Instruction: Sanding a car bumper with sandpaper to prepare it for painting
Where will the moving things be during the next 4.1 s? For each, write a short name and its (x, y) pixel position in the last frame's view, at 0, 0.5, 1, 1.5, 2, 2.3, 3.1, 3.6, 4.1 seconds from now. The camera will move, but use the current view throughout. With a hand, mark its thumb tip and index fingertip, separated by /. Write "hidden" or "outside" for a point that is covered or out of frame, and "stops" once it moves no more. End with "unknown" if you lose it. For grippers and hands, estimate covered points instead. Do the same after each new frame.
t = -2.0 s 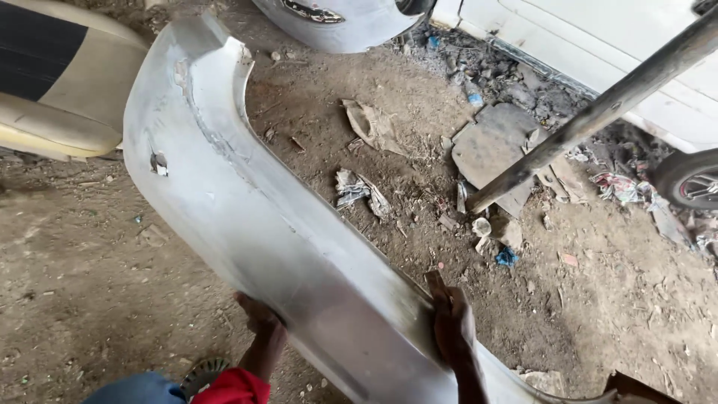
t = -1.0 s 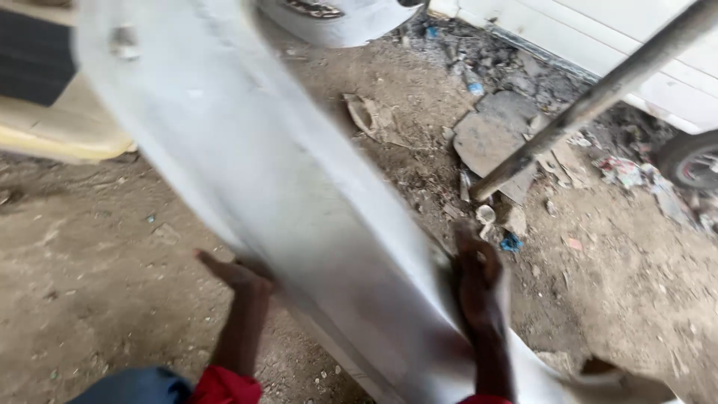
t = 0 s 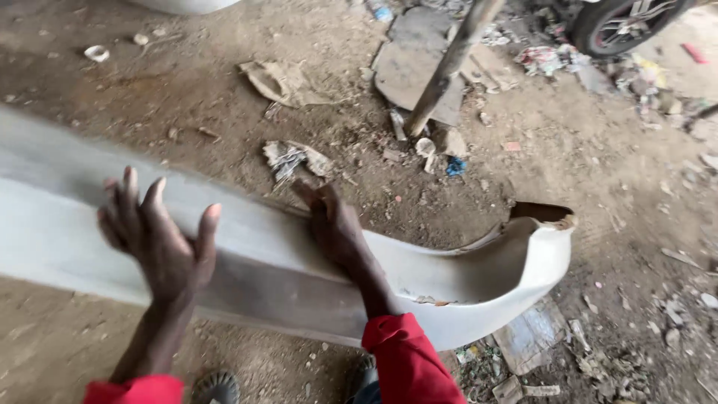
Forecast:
long silver car bumper: (196, 230) (210, 242) (223, 254) (207, 260) (212, 255) (208, 260) stops
small folded brown sandpaper: (303, 190) (313, 185) (341, 244) (325, 276) (317, 276) (308, 276) (294, 279) (288, 278) (282, 275)
right hand: (313, 197)/(312, 202) (322, 202)/(325, 191) (352, 256)/(352, 258) (338, 280)/(335, 275) (326, 286)/(327, 277) (317, 294)/(309, 276) (309, 298)/(291, 277) (302, 299)/(286, 276) (298, 294)/(280, 274)

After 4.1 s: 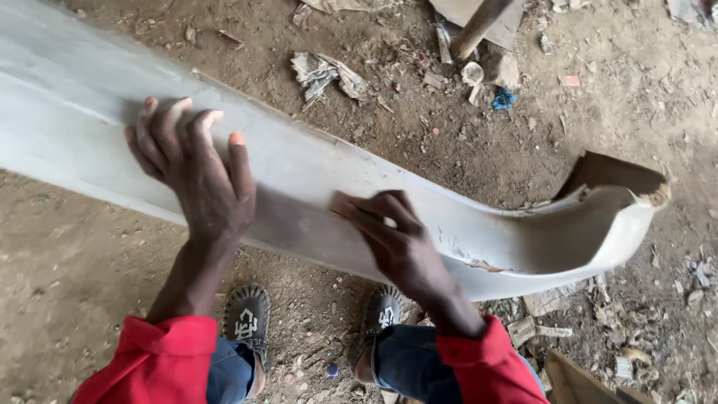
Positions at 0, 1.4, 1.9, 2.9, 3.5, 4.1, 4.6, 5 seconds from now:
small folded brown sandpaper: (340, 203) (271, 179) (272, 176) (301, 188) (283, 173) (279, 166) (340, 194) (293, 180)
right hand: (356, 227)/(340, 203) (285, 198)/(267, 178) (288, 195)/(270, 175) (313, 209)/(300, 186) (298, 191)/(280, 172) (298, 186)/(277, 163) (345, 212)/(343, 202) (309, 193)/(292, 177)

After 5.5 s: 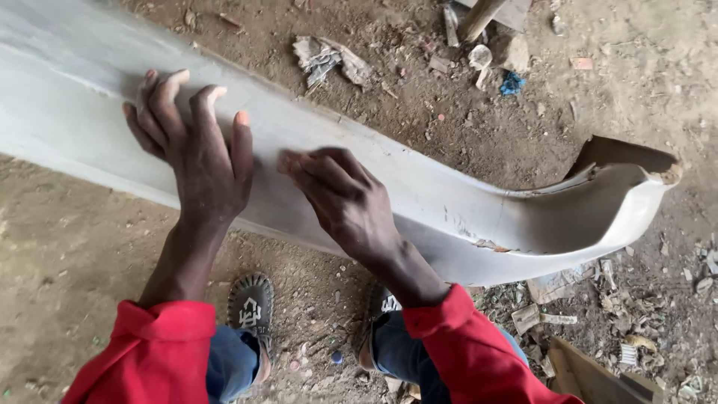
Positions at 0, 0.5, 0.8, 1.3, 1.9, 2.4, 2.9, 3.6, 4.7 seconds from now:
small folded brown sandpaper: (287, 163) (279, 157) (334, 180) (345, 185) (343, 178) (349, 180) (355, 178) (332, 151) (322, 143)
left hand: (238, 116)/(221, 95) (239, 116)/(222, 96) (243, 117)/(228, 96) (242, 115)/(227, 96) (239, 120)/(223, 97) (236, 124)/(225, 103) (235, 123)/(222, 101) (232, 125)/(220, 102) (227, 124)/(176, 87)
right hand: (297, 178)/(288, 163) (286, 175)/(279, 160) (334, 202)/(335, 184) (349, 205)/(345, 190) (347, 201)/(341, 182) (359, 199)/(350, 185) (368, 198)/(356, 181) (346, 169)/(331, 147) (334, 162)/(320, 142)

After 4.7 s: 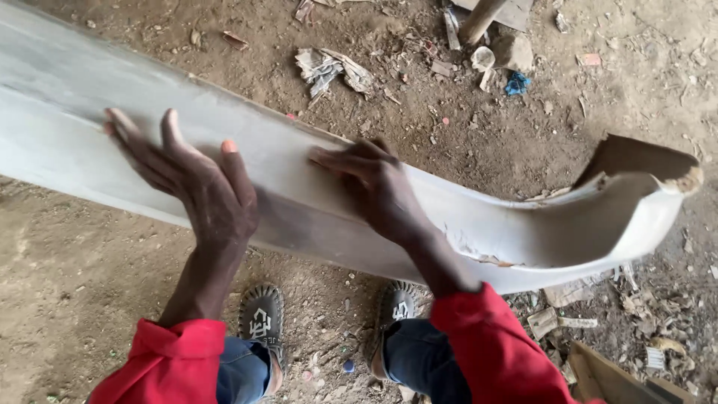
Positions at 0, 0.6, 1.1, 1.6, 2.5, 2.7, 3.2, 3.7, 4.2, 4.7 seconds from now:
long silver car bumper: (258, 180) (257, 180) (260, 176) (261, 185) (262, 190) (259, 198) (259, 194) (259, 199) (257, 198) (239, 208)
small folded brown sandpaper: (317, 156) (299, 152) (310, 153) (343, 167) (312, 158) (331, 167) (330, 173) (322, 173) (296, 161) (277, 153)
left hand: (222, 143)/(171, 109) (218, 140)/(151, 115) (223, 137)/(170, 108) (229, 143)/(139, 121) (241, 155)/(141, 135) (236, 151)/(151, 128) (228, 158)/(143, 137) (226, 165)/(144, 141) (220, 165)/(137, 142) (218, 166)/(133, 144)
right hand: (331, 175)/(316, 155) (314, 165)/(295, 149) (322, 171)/(305, 154) (358, 189)/(343, 167) (326, 180)/(307, 156) (348, 185)/(329, 168) (349, 191)/(329, 174) (341, 191)/(321, 172) (316, 178)/(297, 161) (298, 163)/(271, 150)

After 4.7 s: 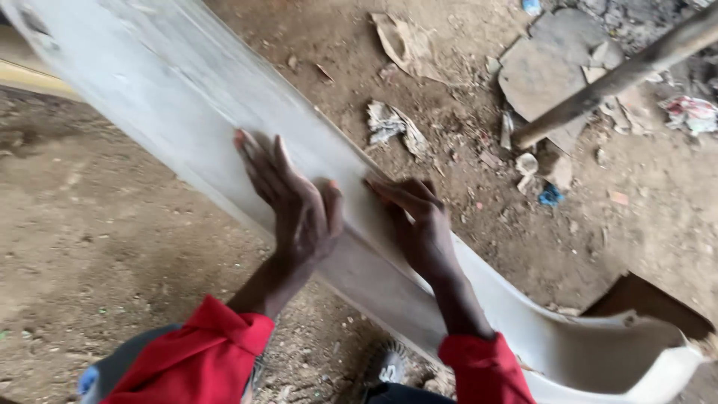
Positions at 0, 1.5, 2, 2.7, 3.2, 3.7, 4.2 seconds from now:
long silver car bumper: (331, 219) (344, 221) (345, 225) (344, 220) (348, 224) (351, 221) (354, 223)
small folded brown sandpaper: (372, 185) (394, 213) (421, 238) (382, 200) (407, 227) (422, 234) (418, 235)
left hand: (330, 179)/(275, 138) (326, 183)/(282, 139) (327, 184)/(281, 140) (321, 184)/(283, 137) (329, 183)/(292, 136) stops
right hand: (385, 199)/(370, 181) (403, 227)/(395, 209) (432, 258)/(426, 241) (390, 214)/(382, 196) (414, 249)/(408, 230) (433, 260)/(426, 237) (428, 259)/(422, 240)

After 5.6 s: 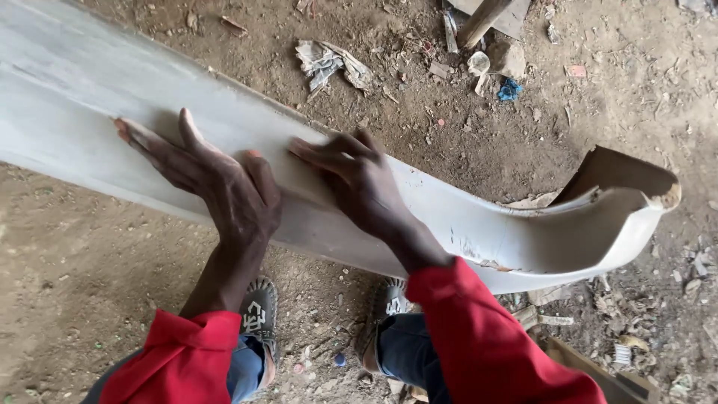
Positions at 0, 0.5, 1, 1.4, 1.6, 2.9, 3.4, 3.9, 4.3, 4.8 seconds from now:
long silver car bumper: (280, 185) (284, 187) (288, 190) (290, 183) (289, 189) (282, 182) (291, 181) stops
small folded brown sandpaper: (298, 148) (334, 163) (375, 176) (360, 159) (382, 176) (311, 149) (356, 160) (396, 173) (406, 181) (397, 177)
left hand: (244, 152)/(178, 111) (244, 156)/(189, 111) (245, 158)/(195, 113) (240, 152)/(187, 111) (248, 152)/(189, 110) (239, 152)/(213, 117) (256, 157)/(228, 116) (249, 148)/(224, 114) (250, 157)/(212, 110) (243, 150)/(155, 138)
right hand: (312, 165)/(294, 144) (349, 180)/(333, 157) (387, 196)/(376, 177) (373, 179)/(357, 158) (394, 195)/(385, 178) (326, 165)/(309, 145) (369, 175)/(355, 157) (409, 188)/(396, 173) (420, 198)/(405, 181) (411, 194)/(394, 177)

